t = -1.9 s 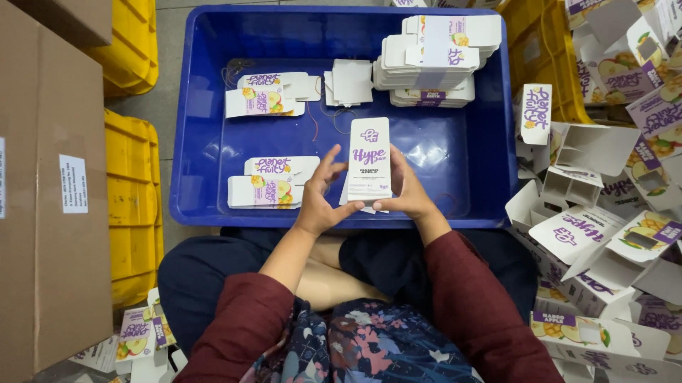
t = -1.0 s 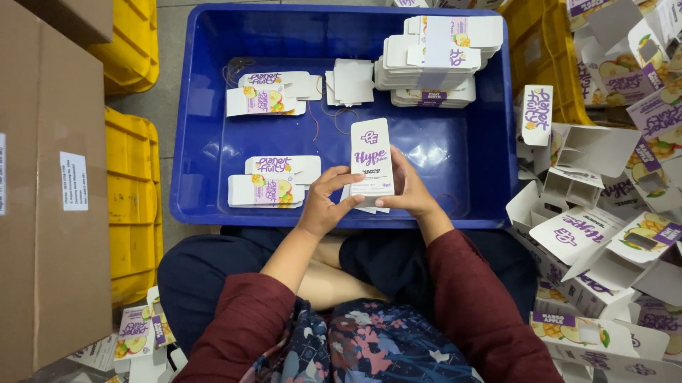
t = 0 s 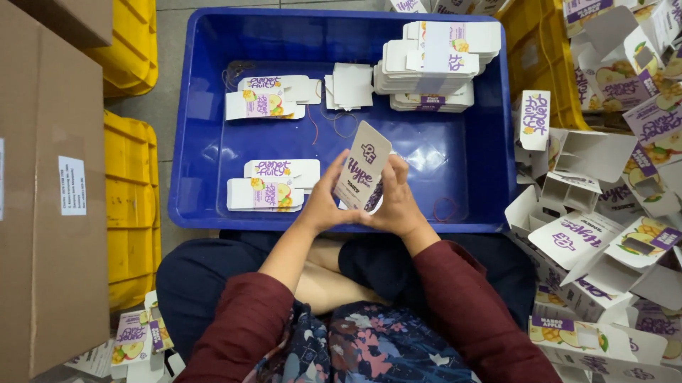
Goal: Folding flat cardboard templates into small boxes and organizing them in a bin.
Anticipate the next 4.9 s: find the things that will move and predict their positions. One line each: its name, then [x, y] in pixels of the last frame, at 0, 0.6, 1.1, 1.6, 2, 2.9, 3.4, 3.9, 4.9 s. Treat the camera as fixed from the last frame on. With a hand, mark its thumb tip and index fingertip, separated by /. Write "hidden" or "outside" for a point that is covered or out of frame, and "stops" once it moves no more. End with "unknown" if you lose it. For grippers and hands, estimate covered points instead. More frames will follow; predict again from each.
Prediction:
white and purple Hype juice carton: [362, 168] [337, 166] [321, 154] [323, 157] [324, 157] [334, 188] [322, 181] [327, 185] [335, 190]
white cardboard insert: hidden [369, 183] [367, 186] [363, 196] [360, 190] [402, 160] [368, 188] [363, 197] hidden
left hand: [364, 210]/[347, 154] [341, 206]/[312, 162] [330, 195]/[300, 164] [329, 195]/[300, 165] [328, 196]/[301, 165] [318, 211]/[307, 169] [309, 192]/[304, 173] [313, 189]/[313, 178] [315, 185]/[326, 168]
right hand: [347, 218]/[379, 153] [376, 187]/[393, 158] [372, 193]/[381, 157] [372, 213]/[374, 185] [369, 197]/[372, 185] [389, 172]/[395, 168] [363, 207]/[365, 174] [367, 179]/[361, 184] [359, 194]/[354, 188]

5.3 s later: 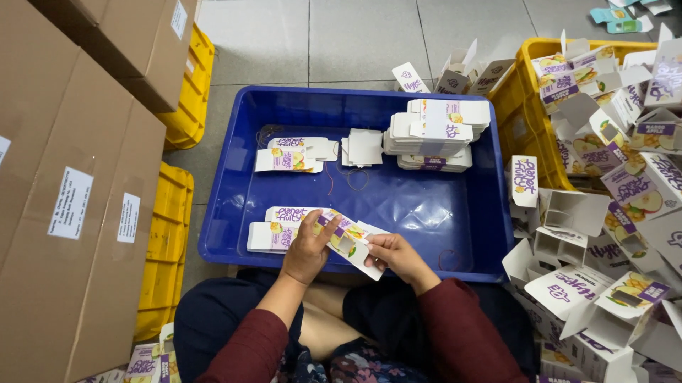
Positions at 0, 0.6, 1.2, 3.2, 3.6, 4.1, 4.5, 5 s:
white and purple Hype juice carton: [348, 240] [352, 238] [350, 237] hidden hidden hidden [625, 278] [625, 278]
left hand: [328, 233]/[341, 217] [328, 236]/[340, 220] [324, 239]/[339, 225] [336, 236]/[327, 222] [330, 240]/[321, 247] stops

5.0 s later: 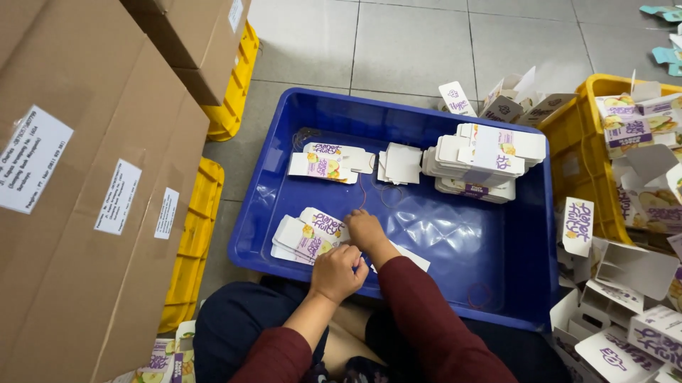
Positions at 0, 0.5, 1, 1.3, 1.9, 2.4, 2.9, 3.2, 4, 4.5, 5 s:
white and purple Hype juice carton: [317, 235] [397, 199] [342, 242] [357, 231] [355, 226] [377, 232] [381, 240] [384, 241] [385, 253] [384, 253] [379, 250]
left hand: [361, 259]/[351, 267] [369, 263]/[351, 234] [370, 278]/[333, 224] [354, 243]/[329, 223] [340, 233]/[330, 219] [365, 250]/[349, 213] [372, 265]/[365, 231] [368, 264]/[366, 242] [370, 263]/[365, 225] [372, 259]/[363, 215] [372, 254]/[355, 215]
right hand: [349, 240]/[348, 223] [393, 235]/[398, 218] [384, 252]/[381, 235] [386, 271]/[392, 245] [393, 239]/[394, 218] [372, 259]/[395, 205] [391, 239]/[380, 232] [395, 235]/[404, 207] [387, 239]/[384, 227] [381, 252]/[369, 234] [376, 251]/[375, 236]

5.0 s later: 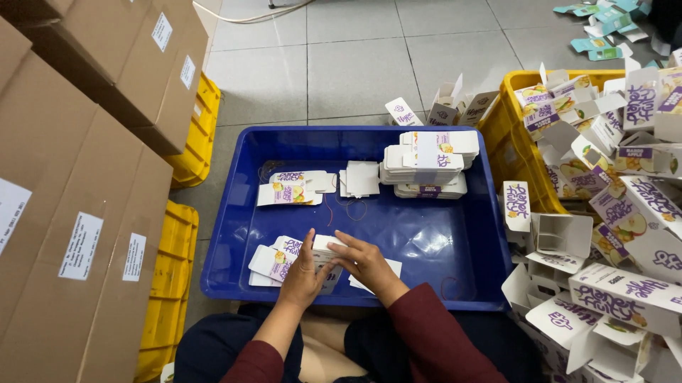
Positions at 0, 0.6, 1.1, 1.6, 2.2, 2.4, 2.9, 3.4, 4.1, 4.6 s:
white and purple Hype juice carton: [328, 256] [326, 253] [338, 224] [308, 247] [311, 260] [320, 277] [280, 341] outside outside outside
white cardboard insert: [374, 274] [374, 274] [374, 274] [368, 274] [366, 277] [364, 271] [376, 307] outside outside outside
left hand: [333, 264]/[311, 231] [336, 276]/[305, 234] [345, 280]/[290, 227] [318, 262]/[301, 244] [301, 276]/[311, 269] [301, 293]/[317, 283] [255, 356]/[274, 315] outside/[318, 364] outside outside
right hand: [334, 259]/[329, 246] [332, 262]/[337, 222] [364, 223]/[360, 231] [364, 263]/[372, 246] [371, 276]/[373, 264] [370, 264]/[370, 256] [392, 311]/[396, 281] outside/[413, 347] outside outside

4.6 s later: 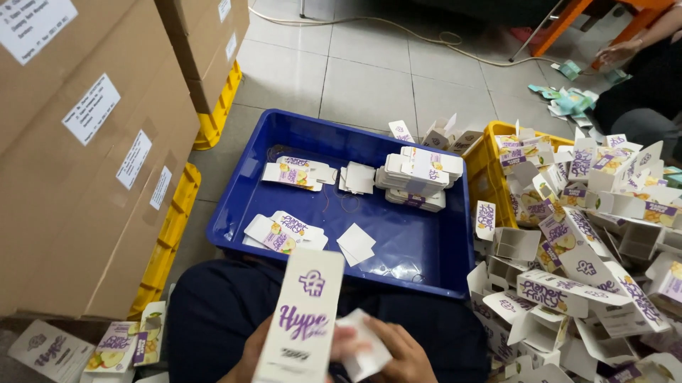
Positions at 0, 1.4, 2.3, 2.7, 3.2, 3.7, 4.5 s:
white and purple Hype juice carton: [302, 319] [313, 189] [343, 197] [353, 193] [350, 205] [351, 201] [358, 206]
white cardboard insert: [362, 345] hidden [389, 187] [406, 195] [386, 195] [378, 206] hidden
left hand: [302, 337]/[324, 310] [289, 188]/[320, 163] [331, 210]/[351, 198] [343, 211]/[341, 176] [344, 223]/[345, 190] [344, 205]/[346, 179] [352, 208]/[355, 186]
right hand: [363, 361]/[366, 356] [323, 301]/[328, 301] [388, 204]/[405, 173] [407, 208]/[417, 193] [384, 215]/[386, 200] [385, 221]/[386, 207] [377, 221]/[383, 210]

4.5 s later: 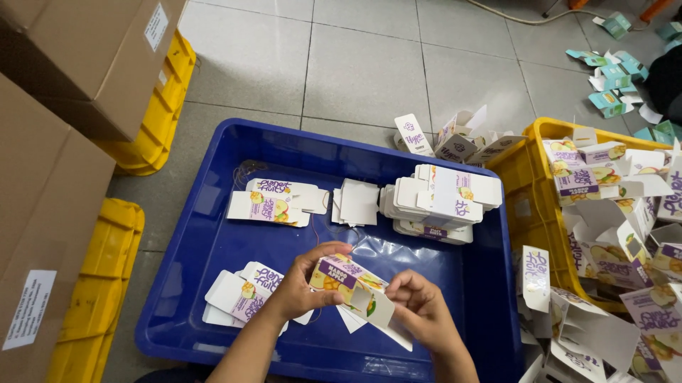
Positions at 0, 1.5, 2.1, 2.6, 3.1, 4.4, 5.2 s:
white and purple Hype juice carton: [354, 290] [363, 272] hidden hidden hidden hidden hidden
white and purple Hype juice carton: [245, 295] [245, 295] [276, 295] [306, 282] [319, 242] [360, 271] [351, 257]
left hand: [345, 302]/[348, 256] [304, 252]/[330, 247] [268, 299]/[269, 259] [284, 276]/[287, 258] [301, 244]/[298, 235] [338, 267]/[349, 250] [335, 278]/[357, 265]

